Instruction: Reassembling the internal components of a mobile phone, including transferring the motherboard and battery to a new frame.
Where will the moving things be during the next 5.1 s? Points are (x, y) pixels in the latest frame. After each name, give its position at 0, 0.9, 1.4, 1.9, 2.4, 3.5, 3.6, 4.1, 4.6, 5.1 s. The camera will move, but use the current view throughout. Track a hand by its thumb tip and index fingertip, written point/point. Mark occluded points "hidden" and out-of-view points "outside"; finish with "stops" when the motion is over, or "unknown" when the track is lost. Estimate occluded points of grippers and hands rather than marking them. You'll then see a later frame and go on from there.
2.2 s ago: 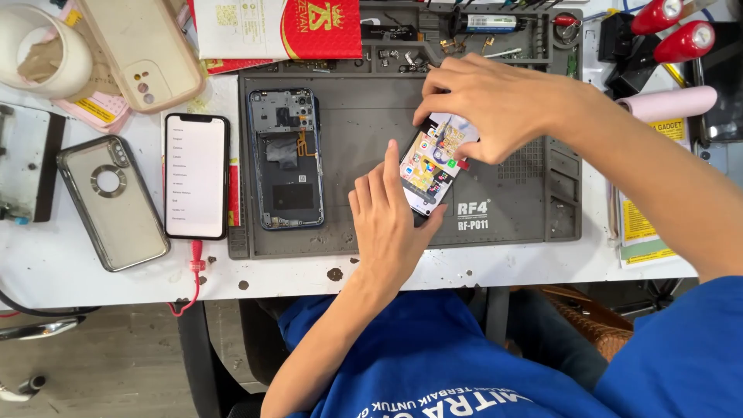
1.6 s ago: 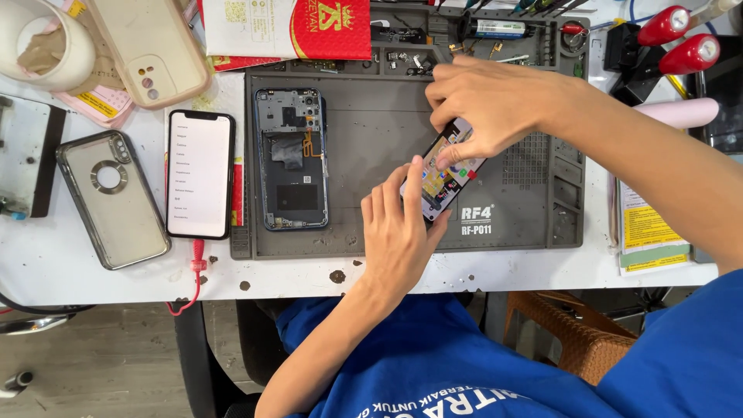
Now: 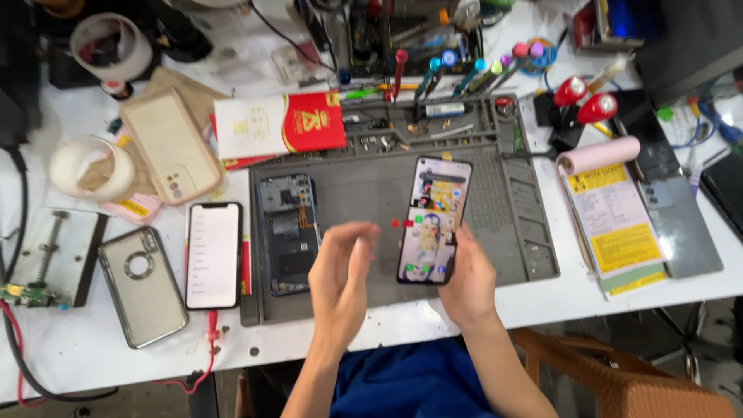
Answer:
Oppo phone with back cover removed: (433, 221) (414, 223) (415, 224) (410, 216) (410, 217) (413, 221) stops
left hand: (362, 245)/(375, 232) (441, 285)/(448, 225) (455, 220)/(436, 157) (383, 196)/(388, 190) (393, 199)/(396, 188) (418, 258)/(407, 226) (422, 259)/(409, 224) (367, 250)/(368, 250) (391, 232)/(400, 215) (400, 249)/(388, 191)
right hand: (462, 228)/(437, 205) (441, 232)/(419, 215) (439, 230)/(414, 219) (442, 225)/(413, 211) (442, 224)/(411, 210) (434, 235)/(417, 209) (435, 236)/(417, 209) (433, 237)/(417, 210) (435, 237)/(414, 213) (437, 238)/(415, 218)

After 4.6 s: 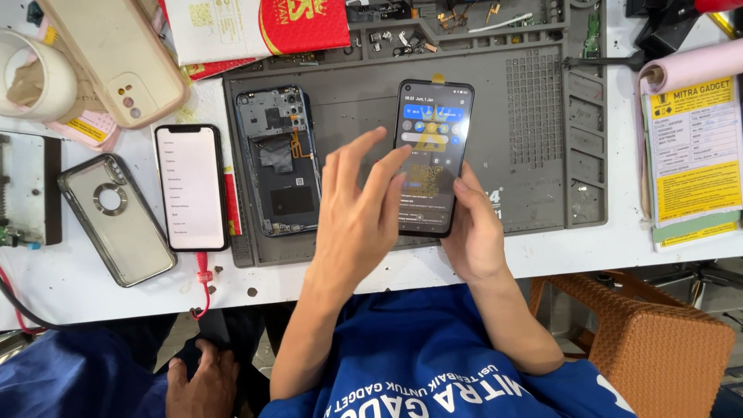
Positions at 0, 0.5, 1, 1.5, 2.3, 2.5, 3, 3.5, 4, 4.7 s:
red and white Zevan padded envelope: (258, 26) (258, 26) (258, 26) (258, 26) (258, 26) (258, 26) (258, 26) (258, 26) (258, 26) (277, 20)
left hand: (399, 176)/(412, 155) (410, 193)/(398, 120) (396, 133)/(372, 81) (412, 228)/(400, 209) (369, 264)/(364, 148) (392, 280)/(387, 172) (421, 267)/(405, 184) (409, 232)/(382, 179) (379, 193)/(373, 158) (281, 21)/outside
right hand: (456, 181)/(432, 145) (458, 181)/(432, 151) (460, 178)/(432, 151) (459, 176)/(426, 148) (456, 179)/(430, 149) (457, 179)/(428, 153) (453, 176)/(424, 152) (457, 177)/(430, 147) (469, 172)/(439, 139) (470, 180)/(444, 149)

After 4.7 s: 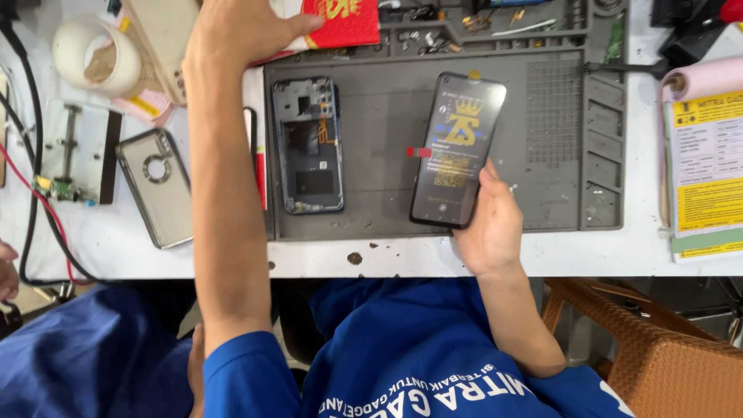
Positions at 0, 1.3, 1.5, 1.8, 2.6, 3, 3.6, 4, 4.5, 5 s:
Oppo phone with back cover removed: (457, 151) (494, 149) (513, 130) (506, 148) (497, 142) (439, 155) (436, 162) (432, 147) stops
red and white Zevan padded envelope: (316, 23) (456, 120) (465, 135) (461, 134) (476, 122) (401, 141) (402, 143) (400, 122) (397, 127) (397, 127)
left hand: (319, 21)/(266, 1) (461, 165)/(460, 155) (481, 170)/(479, 162) (481, 166)/(474, 155) (471, 171)/(471, 142) (420, 158)/(421, 144) (426, 180)/(394, 149) (415, 170)/(398, 130) (454, 202)/(427, 160) (443, 204)/(437, 165)
right hand: (481, 172)/(459, 143) (491, 179)/(479, 137) (491, 178)/(488, 134) (493, 177)/(484, 135) (490, 186)/(492, 143) (412, 193)/(439, 146) (426, 227)/(511, 156) (441, 199)/(494, 133) (458, 185)/(459, 149) (456, 114)/(455, 117)

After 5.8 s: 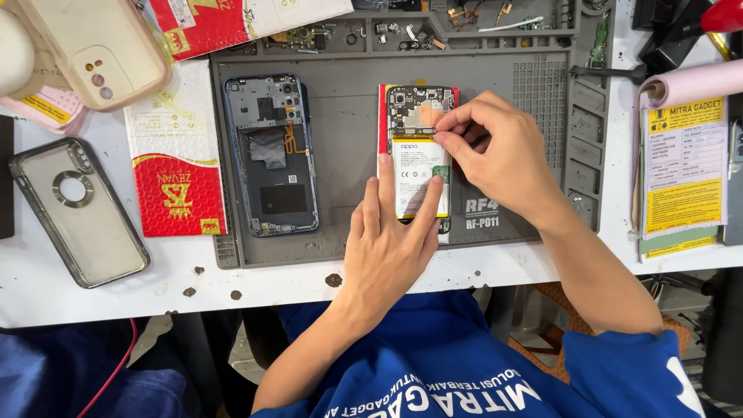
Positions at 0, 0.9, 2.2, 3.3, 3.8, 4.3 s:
left hand: (430, 220)/(438, 181) (430, 214)/(413, 187) (432, 217)/(406, 189) (437, 215)/(407, 184) (437, 219)/(411, 184) (438, 225)/(414, 188)
right hand: (442, 134)/(439, 128) (461, 158)/(452, 135) (442, 164)/(435, 171) (437, 164)/(438, 158) (431, 172)/(439, 176) (428, 176)/(437, 182)

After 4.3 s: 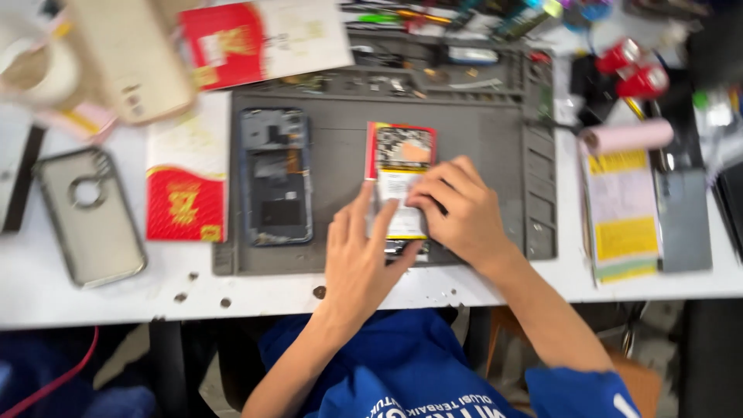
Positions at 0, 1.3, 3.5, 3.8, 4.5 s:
right hand: (405, 193)/(414, 199) (418, 181)/(412, 190) unknown

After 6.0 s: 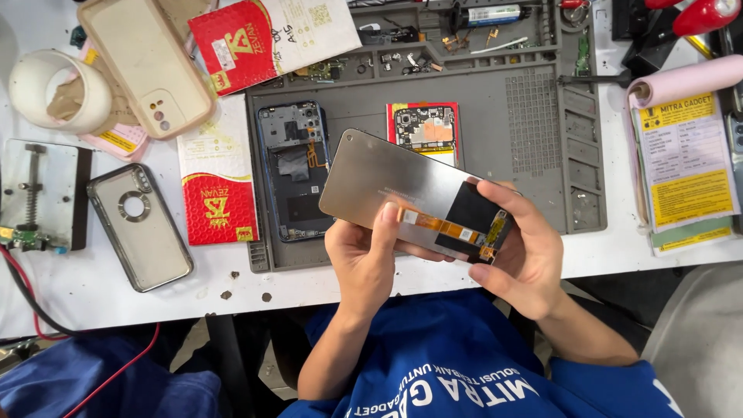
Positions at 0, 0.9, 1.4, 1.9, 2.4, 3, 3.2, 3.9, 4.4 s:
Oppo phone with back cover removed: (426, 142) (426, 142) (426, 142) (426, 142) (426, 142) (426, 142) (426, 142) (420, 175) (420, 176)
silver-backed LCD panel with orange flex cable: (416, 197) (414, 194) (426, 223) (417, 199) (521, 134) (500, 140) stops
left hand: (393, 208)/(403, 213) (420, 215)/(412, 209) (451, 238)/(431, 226) (447, 230)/(425, 212) (392, 208)/(385, 190) (440, 209)/(419, 185) (443, 211)/(421, 185) (442, 210)/(413, 179) (443, 210)/(415, 179)
right hand: (472, 270)/(486, 188) (482, 224)/(505, 162) (457, 223)/(480, 172) (459, 225)/(476, 174) (544, 196)/(577, 161) (511, 201)/(540, 173) (464, 187)/(462, 172) (436, 172)/(440, 176) (431, 174)/(438, 178)

